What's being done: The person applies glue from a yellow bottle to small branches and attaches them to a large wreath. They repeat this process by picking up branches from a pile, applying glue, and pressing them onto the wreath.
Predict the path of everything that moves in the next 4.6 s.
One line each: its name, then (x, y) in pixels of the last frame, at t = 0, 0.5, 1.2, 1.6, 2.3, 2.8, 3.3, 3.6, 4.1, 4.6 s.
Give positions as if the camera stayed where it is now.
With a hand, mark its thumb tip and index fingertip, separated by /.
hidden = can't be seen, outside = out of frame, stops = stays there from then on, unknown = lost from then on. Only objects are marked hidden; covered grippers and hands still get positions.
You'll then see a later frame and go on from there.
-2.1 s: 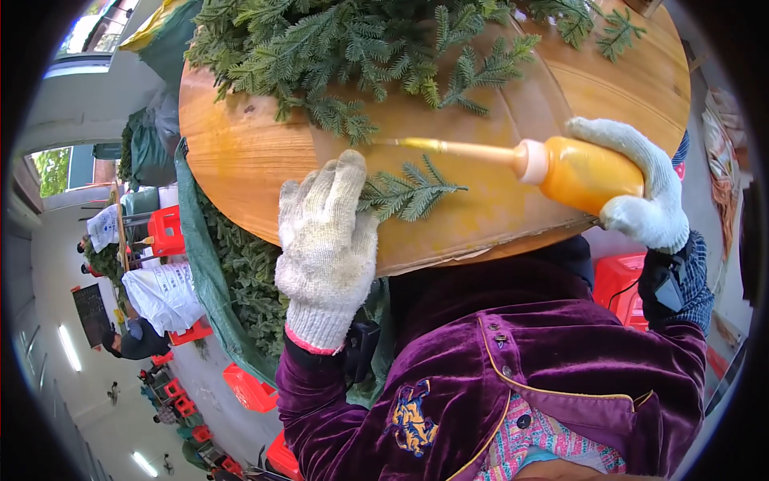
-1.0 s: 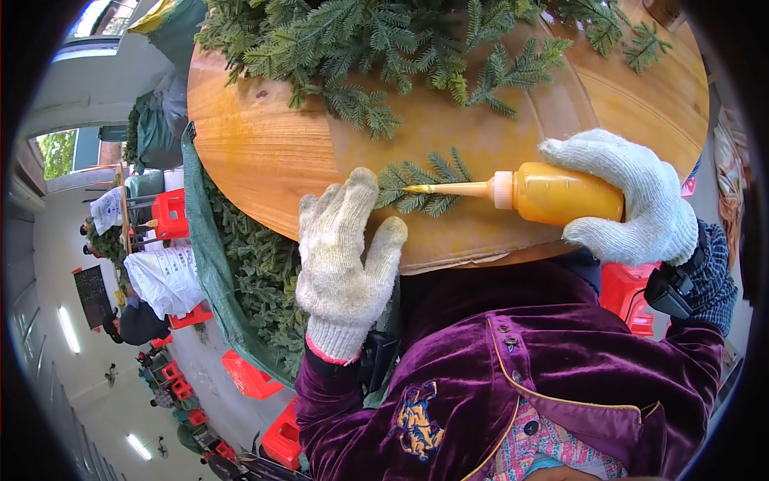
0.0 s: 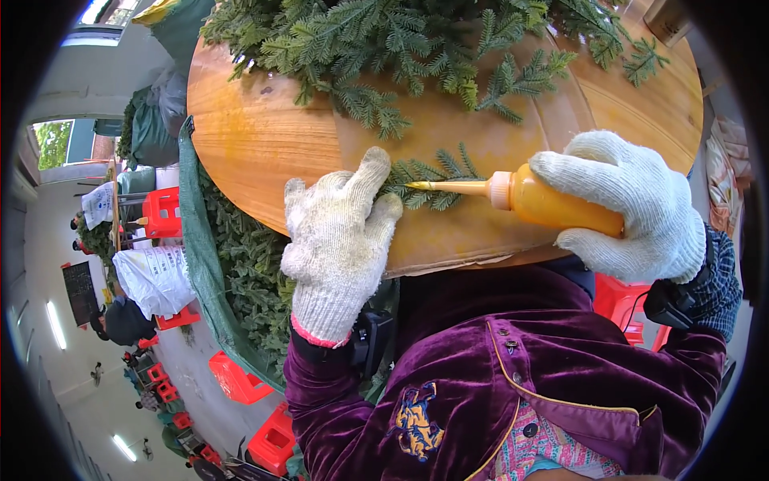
yellow glue squeeze bottle: (553, 198) (567, 189) (604, 176) (615, 183) (653, 179) (615, 154) (616, 152) (614, 159) (619, 167) (590, 180)
small green fir sprig: (433, 182) (431, 187) (426, 188) (423, 189) (424, 193) (306, 279) hidden hidden hidden hidden
small green fir sprig: (373, 107) (373, 107) (373, 107) (373, 107) (373, 107) (373, 107) (373, 107) (341, 115) (383, 203) (411, 190)
left hand: (382, 203)/(374, 160) (376, 210)/(372, 163) (379, 211)/(376, 162) (368, 211)/(363, 164) (349, 206)/(353, 170) (300, 302)/(291, 292) (252, 224)/(205, 209) (361, 133)/(285, 96) (331, 247)/(325, 177) (345, 207)/(387, 138)
right hand: (583, 236)/(549, 167) (605, 218)/(562, 154) (632, 215)/(595, 141) (639, 223)/(611, 150) (657, 222)/(638, 125) (646, 170)/(597, 112) (652, 196)/(596, 122) (646, 201)/(596, 124) (645, 206)/(596, 132) (607, 232)/(590, 137)

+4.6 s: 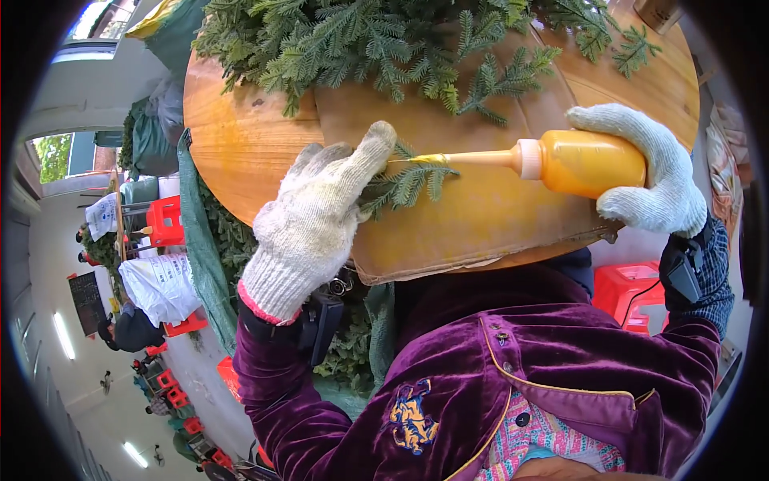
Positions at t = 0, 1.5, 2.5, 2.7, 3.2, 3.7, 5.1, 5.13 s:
yellow glue squeeze bottle: (583, 164) (566, 164) (548, 166) (548, 168) (548, 169) (544, 172) (562, 163) (562, 164)
small green fir sprig: (406, 183) (415, 172) (409, 173) (410, 173) (413, 171) (413, 171) (425, 168) (424, 169)
left hand: (343, 202)/(380, 132) (389, 205)/(363, 142) (401, 204)/(340, 144) (401, 202)/(337, 146) (387, 193)/(341, 142) (391, 192)/(345, 140) (396, 192)/(368, 142) (396, 193)/(370, 143)
right hand: (603, 214)/(581, 121) (585, 203)/(561, 122) (573, 206)/(545, 127) (571, 207)/(544, 129) (571, 206)/(543, 128) (568, 208)/(537, 129) (604, 193)/(553, 126) (604, 194)/(555, 125)

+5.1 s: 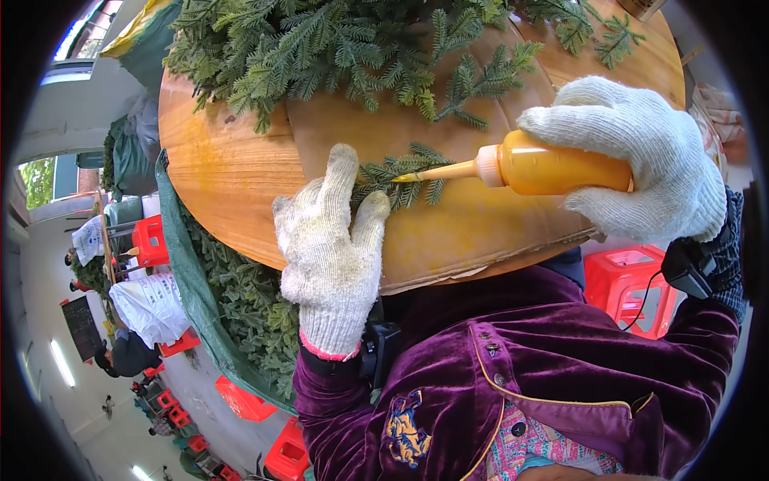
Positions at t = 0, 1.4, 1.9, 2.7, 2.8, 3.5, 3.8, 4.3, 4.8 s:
yellow glue squeeze bottle: (548, 165) (587, 165) (597, 173) (582, 169) (604, 163) (563, 136) (569, 125) (571, 136) (564, 151)
small green fir sprig: (402, 177) (399, 179) (398, 171) (389, 169) (407, 165) hidden hidden hidden hidden
small green fir sprig: hidden hidden hidden hidden hidden hidden hidden (283, 84) (384, 183)
left hand: (375, 204)/(343, 155) (367, 207)/(347, 155) (367, 198)/(345, 151) (358, 195)/(339, 158) (371, 183)/(357, 158) (252, 312)/(243, 304) (236, 193)/(187, 174) (226, 129)/(206, 109) (325, 202)/(316, 173)
right hand: (594, 192)/(539, 125) (621, 189)/(580, 126) (616, 206)/(591, 135) (597, 197)/(580, 128) (621, 195)/(606, 126) (601, 155)/(545, 98) (600, 161)/(549, 96) (602, 171)/(551, 105) (594, 185)/(550, 107)

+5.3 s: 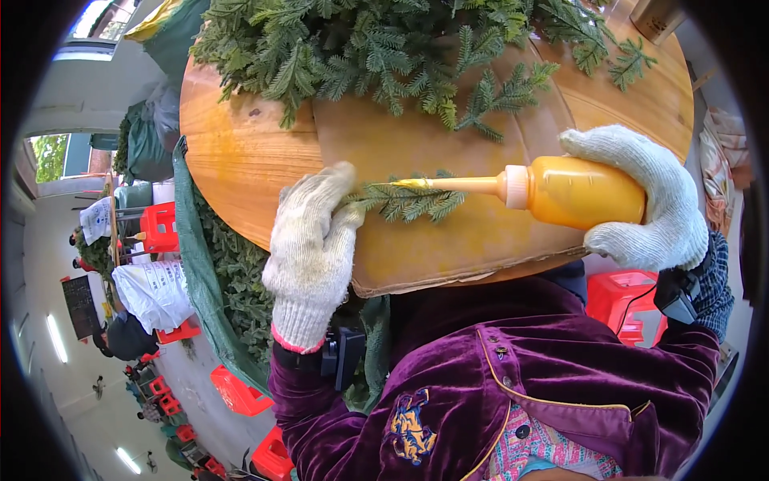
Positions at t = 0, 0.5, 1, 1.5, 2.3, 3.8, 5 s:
yellow glue squeeze bottle: (577, 192) (576, 194) (561, 209) (557, 202) (580, 190) (613, 166) (597, 131)
small green fir sprig: (411, 198) (423, 195) (429, 191) (429, 189) (433, 189) (452, 193) (308, 277)
left hand: (353, 213)/(352, 181) (399, 218)/(359, 158) (413, 221)/(358, 159) (412, 220)/(360, 162) (416, 218)/(377, 165) (432, 212)/(445, 154) (298, 287)/(287, 278)
right hand: (595, 255)/(580, 143) (588, 246)/(577, 151) (577, 257)/(562, 166) (578, 235)/(554, 162) (617, 212)/(570, 147) (635, 188)/(607, 115) (629, 149)/(572, 98)

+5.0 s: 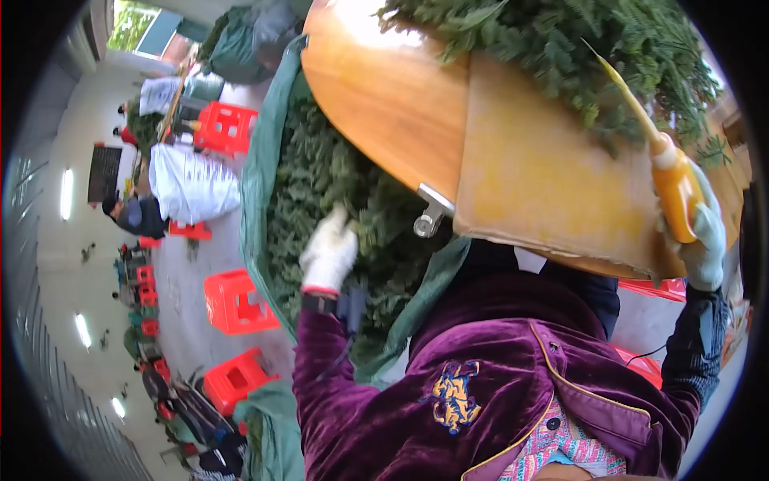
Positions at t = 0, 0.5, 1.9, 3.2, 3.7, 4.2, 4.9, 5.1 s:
yellow glue squeeze bottle: (676, 190) (664, 178) (659, 183) (649, 227) (657, 242) (646, 231) (643, 229) (655, 229)
small green fir sprig: hidden hidden (511, 180) (521, 172) (525, 173) (522, 175) (512, 158) (512, 159)
left hand: (353, 224)/(343, 213) (336, 161)/(316, 126) (484, 163)/(508, 146) (503, 162)/(507, 138) (506, 164)/(526, 138) (498, 167)/(521, 139) (515, 235)/(525, 183) (516, 234)/(526, 185)
right hand: (698, 209)/(664, 160) (697, 200)/(646, 150) (699, 207)/(650, 155) (653, 262)/(658, 198) (658, 281)/(664, 210) (649, 269)/(653, 201) (649, 264)/(653, 201) (659, 259)/(657, 203)

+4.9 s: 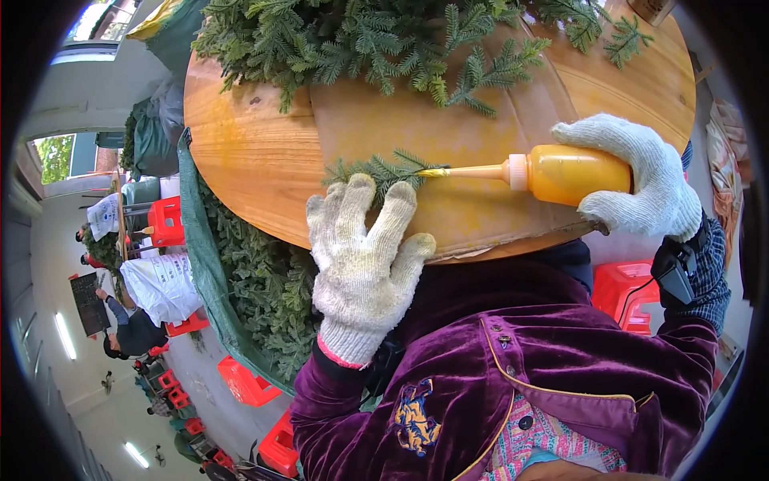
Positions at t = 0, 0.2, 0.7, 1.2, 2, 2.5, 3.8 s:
yellow glue squeeze bottle: (571, 174) (584, 169) (571, 174) (565, 184) (561, 175) (518, 190) (531, 172)
small green fir sprig: (384, 172) (385, 172) (386, 173) (387, 171) (388, 172) (393, 170) (405, 172)
left hand: (423, 245)/(406, 193) (424, 244)/(408, 194) (425, 245)/(415, 197) (421, 244)/(413, 198) (417, 252)/(403, 204) (419, 254)/(406, 206) (393, 201)/(353, 165)
right hand: (591, 213)/(572, 135) (599, 205)/(578, 135) (582, 211)/(573, 132) (584, 224)/(562, 142) (578, 215)/(554, 126) (541, 231)/(513, 152) (585, 194)/(516, 129)

